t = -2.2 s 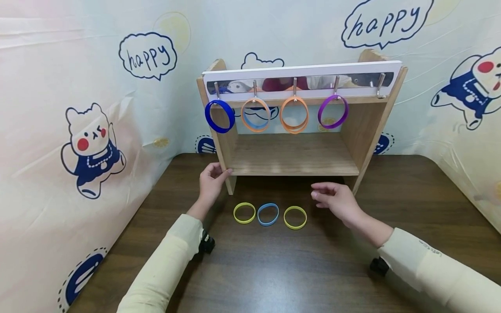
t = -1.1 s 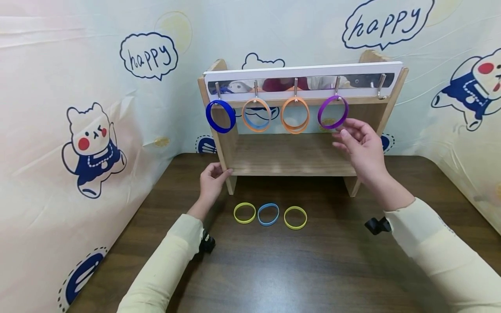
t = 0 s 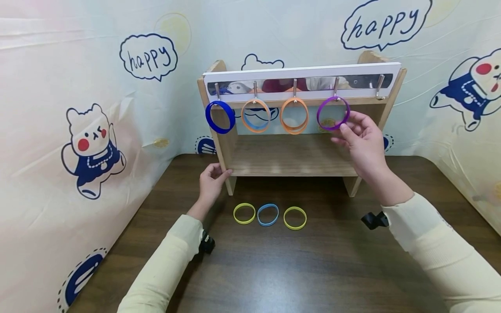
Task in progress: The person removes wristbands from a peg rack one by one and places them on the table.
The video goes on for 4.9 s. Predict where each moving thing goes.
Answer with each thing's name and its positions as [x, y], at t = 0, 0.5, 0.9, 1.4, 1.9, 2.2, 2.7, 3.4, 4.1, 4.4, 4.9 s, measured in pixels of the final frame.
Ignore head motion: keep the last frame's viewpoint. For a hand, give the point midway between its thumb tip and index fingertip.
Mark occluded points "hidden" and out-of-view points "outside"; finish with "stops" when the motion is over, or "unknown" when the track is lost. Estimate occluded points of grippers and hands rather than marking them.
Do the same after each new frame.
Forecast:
purple wristband: [333, 113] [334, 113] [337, 108] [339, 115] [333, 138] [332, 150] [326, 176] [324, 198] [327, 212] [326, 217] [325, 219]
right hand: [335, 119] [338, 115] [341, 111] [344, 119] [342, 138] [339, 150] [331, 173] [330, 195] [333, 210] [332, 214] [330, 216]

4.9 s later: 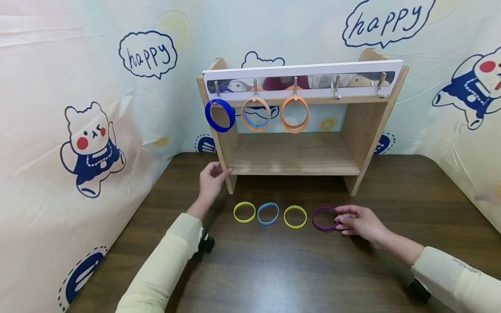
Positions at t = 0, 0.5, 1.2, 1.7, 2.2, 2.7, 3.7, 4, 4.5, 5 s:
right hand: [331, 215] [328, 217] [328, 218] [330, 217] [331, 204] [326, 177] [311, 135] [308, 127] [300, 120] [297, 121]

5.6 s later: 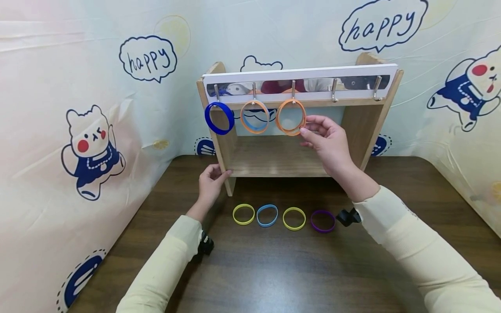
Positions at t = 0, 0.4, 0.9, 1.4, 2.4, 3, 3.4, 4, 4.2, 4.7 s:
orange wristband: [290, 118] [293, 116] [293, 116] [300, 124] [323, 167] [339, 187] [347, 197] [352, 210] [353, 212] [354, 217]
right hand: [295, 124] [298, 120] [301, 116] [308, 123] [330, 165] [346, 186] [353, 197] [358, 209] [360, 211] [360, 216]

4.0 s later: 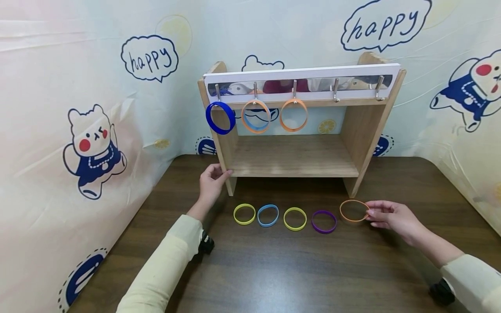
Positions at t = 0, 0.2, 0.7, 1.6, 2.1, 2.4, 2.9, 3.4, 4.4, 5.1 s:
right hand: [360, 210] [361, 211] [361, 216] [360, 218] [363, 210] [362, 201] [353, 183] [345, 166] [317, 136] [301, 121]

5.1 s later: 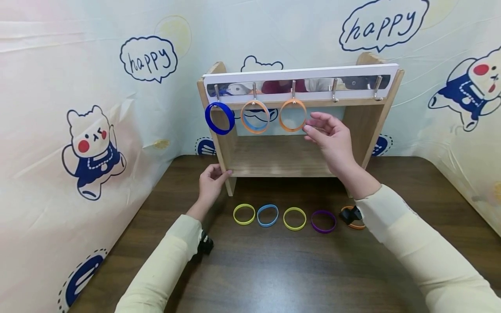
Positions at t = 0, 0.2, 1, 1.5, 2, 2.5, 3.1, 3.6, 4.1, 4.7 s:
orange wristband: [293, 116] [293, 115] [292, 115] [294, 113] [297, 110] [299, 116] [288, 151] [272, 186] [258, 217] [248, 240]
right hand: [300, 121] [297, 120] [296, 119] [300, 114] [305, 108] [307, 114] [295, 146] [277, 181] [261, 211] [251, 233]

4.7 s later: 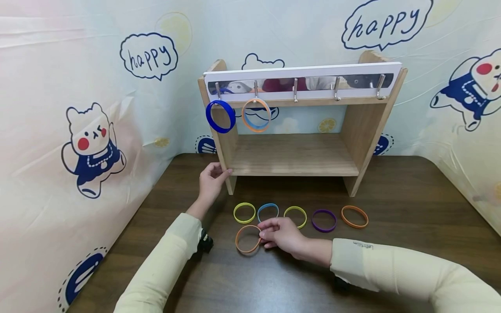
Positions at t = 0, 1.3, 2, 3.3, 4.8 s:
right hand: [251, 232] [250, 236] [254, 226] [264, 132] [260, 121]

